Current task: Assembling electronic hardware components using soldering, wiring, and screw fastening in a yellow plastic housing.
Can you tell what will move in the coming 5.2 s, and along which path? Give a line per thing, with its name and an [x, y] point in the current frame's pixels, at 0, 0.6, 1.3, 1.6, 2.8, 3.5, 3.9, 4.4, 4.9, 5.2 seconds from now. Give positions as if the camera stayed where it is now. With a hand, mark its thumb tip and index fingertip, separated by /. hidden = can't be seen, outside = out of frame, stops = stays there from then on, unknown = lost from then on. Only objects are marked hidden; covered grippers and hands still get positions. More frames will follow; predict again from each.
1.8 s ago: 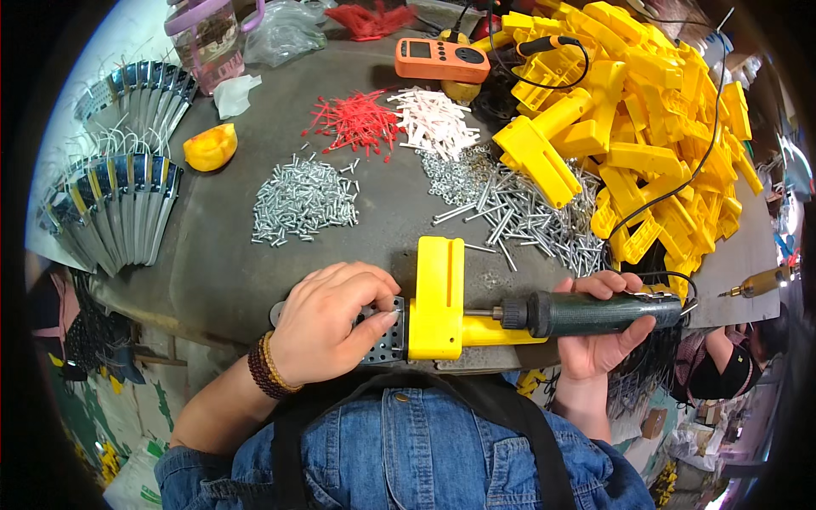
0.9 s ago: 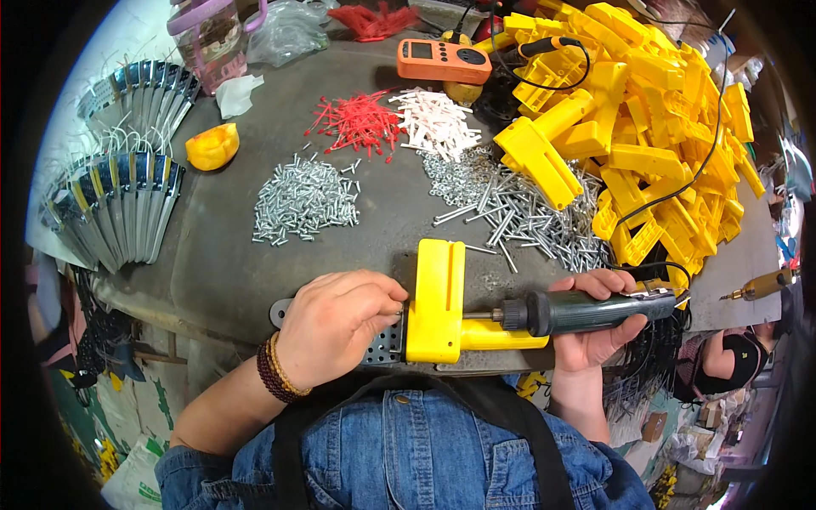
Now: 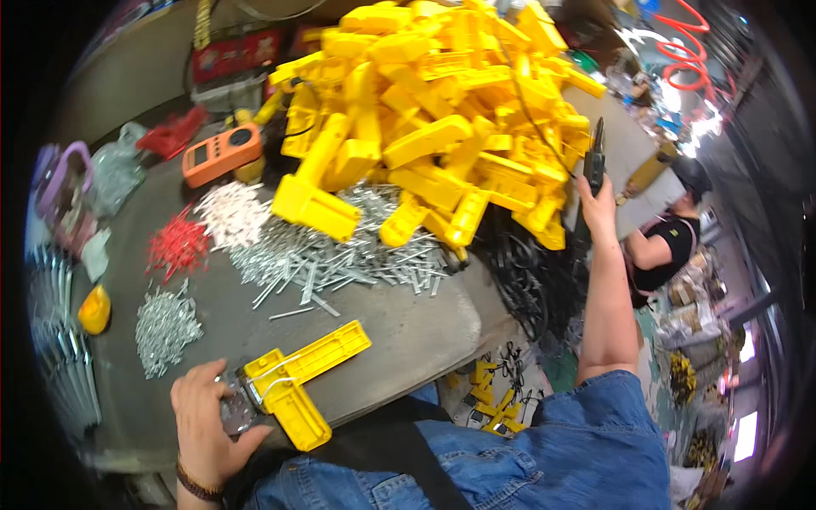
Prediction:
yellow housing with metal heating plate: [274, 380] [252, 381] [263, 385] [267, 378] [262, 381] [239, 384] [239, 384] [239, 384] [253, 385] [258, 383]
dark green electric screwdriver: [594, 166] [475, 218] [475, 218] [475, 218] [584, 190] [577, 192] stops
orange fruit piece: [94, 310] [94, 310] [94, 309] [102, 303] [91, 289] stops
left hand: [261, 428]/[228, 397] [252, 429]/[220, 399] [108, 318]/[83, 294] [116, 306]/[76, 278] [245, 416]/[233, 365] unknown

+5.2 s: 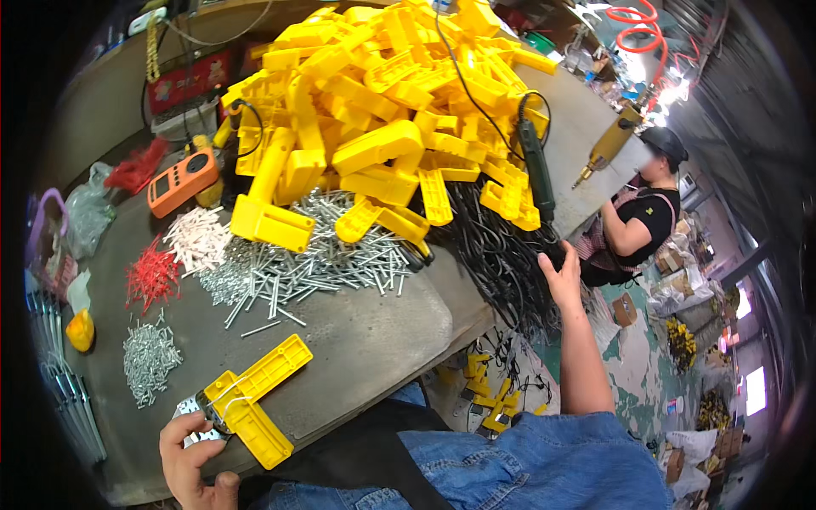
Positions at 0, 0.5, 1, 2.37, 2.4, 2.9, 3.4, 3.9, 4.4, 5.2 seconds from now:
yellow housing with metal heating plate: [232, 400] [256, 398] [291, 403] [236, 396] [233, 395] [223, 396] [219, 402] [223, 385] [209, 421] [209, 421]
bunch of yellow housing shells: [510, 199] [510, 199] [510, 199] [561, 14] [552, 2] [467, 10] [457, 0] hidden hidden hidden
black power cord: hidden hidden hidden hidden hidden hidden hidden hidden [509, 189] [541, 204]
left hand: [245, 476]/[220, 440] [317, 469]/[292, 437] [349, 464]/[329, 436] [236, 447]/[228, 429] [233, 447]/[224, 429] [212, 459]/[202, 442] [233, 473]/[226, 456] [211, 461]/[204, 449] [216, 486]/[205, 473] [329, 480]/[292, 413]
right hand: [536, 260]/[561, 240] [541, 273]/[558, 259] [522, 319]/[552, 275] [568, 57]/[581, 19] [551, 33]/outside [488, 14]/outside [464, 14]/[470, 9] [480, 193]/[491, 184] [510, 198]/[517, 195] [550, 188]/[511, 186]

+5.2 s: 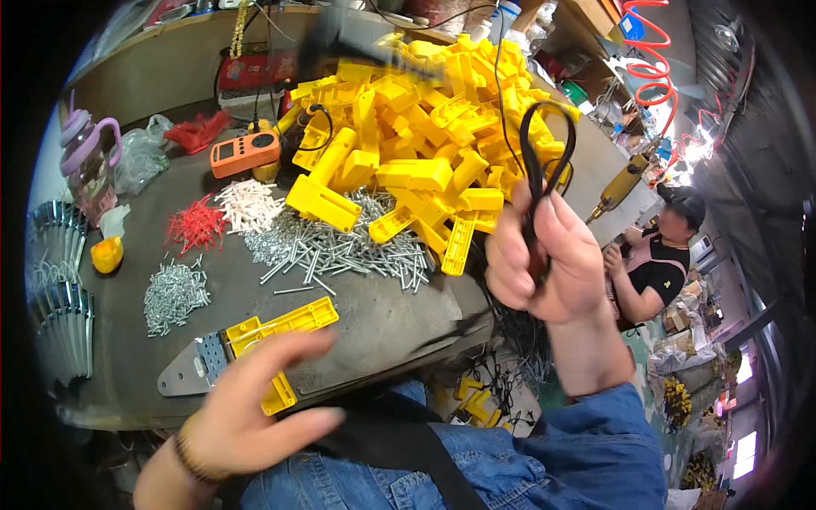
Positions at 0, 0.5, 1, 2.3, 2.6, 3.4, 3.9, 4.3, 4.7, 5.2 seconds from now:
yellow housing with metal heating plate: [247, 342] [247, 342] [247, 342] [301, 321] [301, 324] [295, 325] [287, 326] [287, 327] [279, 335] [240, 340]
yellow housing shell: [459, 240] [459, 240] [502, 191] [481, 193] stops
black power cord: [538, 204] [469, 256] [452, 269] [455, 266] [454, 266] [452, 266] [449, 266] [451, 268] [434, 278] [424, 290]
left hand: [331, 421]/[314, 352] [354, 373]/[340, 372] [300, 345]/[293, 338] [295, 341]/[297, 326] [294, 341]/[295, 326] [295, 342]/[295, 330] [292, 345]/[291, 334] [293, 345]/[294, 332] [293, 356]/[290, 341] [304, 384]/[299, 358]
right hand: [545, 193]/[518, 189] [491, 248]/[500, 255] [510, 220]/[507, 206] [641, 255]/[667, 229] [644, 250]/[664, 224] [619, 232]/[656, 224] [622, 228]/[655, 222] [624, 229]/[655, 225] [640, 210]/[674, 207] [326, 383]/[314, 358]

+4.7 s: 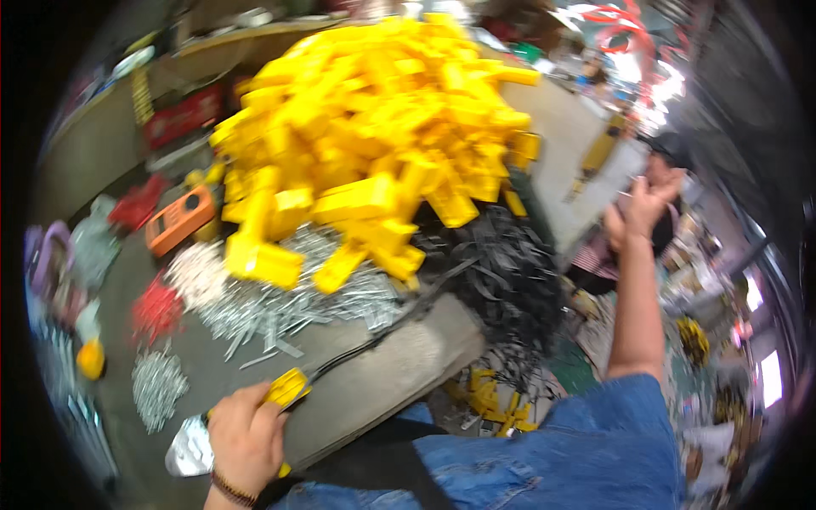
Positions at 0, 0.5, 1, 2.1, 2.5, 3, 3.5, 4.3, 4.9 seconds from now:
yellow housing with metal heating plate: [261, 411] [233, 421] stops
black power cord: [414, 310] [397, 343] [407, 332] [398, 343] [372, 359] [375, 358] [386, 364] [400, 370] [396, 366]
white insulating sleeve: hidden hidden hidden [235, 406] [275, 438] [285, 448] [289, 462] [304, 475] [292, 468]
left hand: [284, 422]/[276, 411] [298, 453]/[286, 431] [200, 310]/[194, 303] [235, 419]/[228, 404] [265, 441]/[277, 435] [279, 453]/[280, 448] [294, 467]/[291, 458] [304, 479]/[298, 469] [301, 474]/[302, 455]
right hand: [639, 178]/[675, 169] [321, 446]/[303, 424] [321, 444]/[320, 436] [315, 433]/[309, 431] [303, 448]/[296, 441] [308, 456]/[308, 448] [315, 470]/[317, 460] [327, 477]/[322, 468] [325, 468]/[320, 461]

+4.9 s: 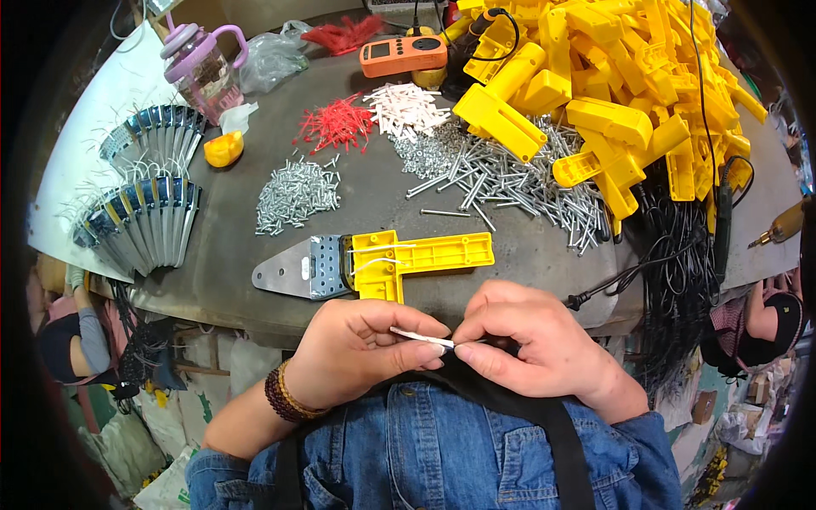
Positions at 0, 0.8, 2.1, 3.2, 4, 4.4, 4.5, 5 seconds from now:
yellow housing with metal heating plate: [376, 259] [376, 259] [376, 259] [376, 259] [382, 257] [382, 260] [375, 263] [404, 272]
black power cord: [615, 283] [626, 281] [614, 267] [606, 274] [618, 267] [619, 271] [618, 272] [625, 262]
red insulating sleeve: hidden hidden hidden [172, 11] hidden hidden hidden [404, 236]
left hand: [428, 350]/[440, 329] [424, 342]/[425, 321] [414, 330]/[385, 325] [176, 42]/[182, 57] [389, 300]/[385, 294] [357, 276]/[355, 266] [344, 273]/[338, 249] [387, 302]/[380, 270]
right hand: [467, 356]/[463, 346] [460, 346]/[451, 329] [450, 325]/[456, 317] [453, 311]/[453, 321] [412, 307]/[419, 293] [411, 312]/[427, 304] [416, 303]/[432, 296] [468, 285]/[463, 276]

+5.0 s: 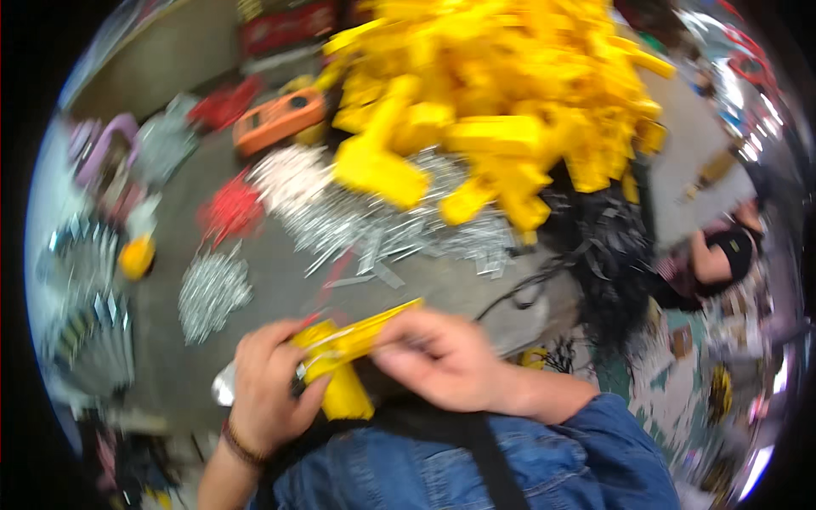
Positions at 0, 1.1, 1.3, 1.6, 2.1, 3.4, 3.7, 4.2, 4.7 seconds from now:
yellow housing with metal heating plate: [325, 351] [315, 363] stops
black power cord: [533, 287] [472, 305] [469, 308] [464, 312] [458, 318] [444, 323] [444, 319] [466, 289] [494, 291]
red insulating sleeve: [312, 319] hidden hidden hidden hidden hidden hidden [401, 410] [328, 357]
left hand: [319, 384]/[301, 359] [320, 369]/[309, 366] [323, 372]/[312, 368] [325, 370]/[315, 366] [325, 370]/[314, 366] [336, 389]/[330, 384] [339, 392]/[330, 386] [345, 392]/[337, 375] [327, 370]/[316, 351]
right hand: [380, 360]/[374, 349] [361, 379]/[352, 353] [351, 383]/[361, 355] [348, 368]/[360, 350] [342, 361]/[348, 357] [363, 383]/[352, 374] [369, 385]/[355, 378] [372, 383]/[370, 376] [344, 362]/[344, 350]

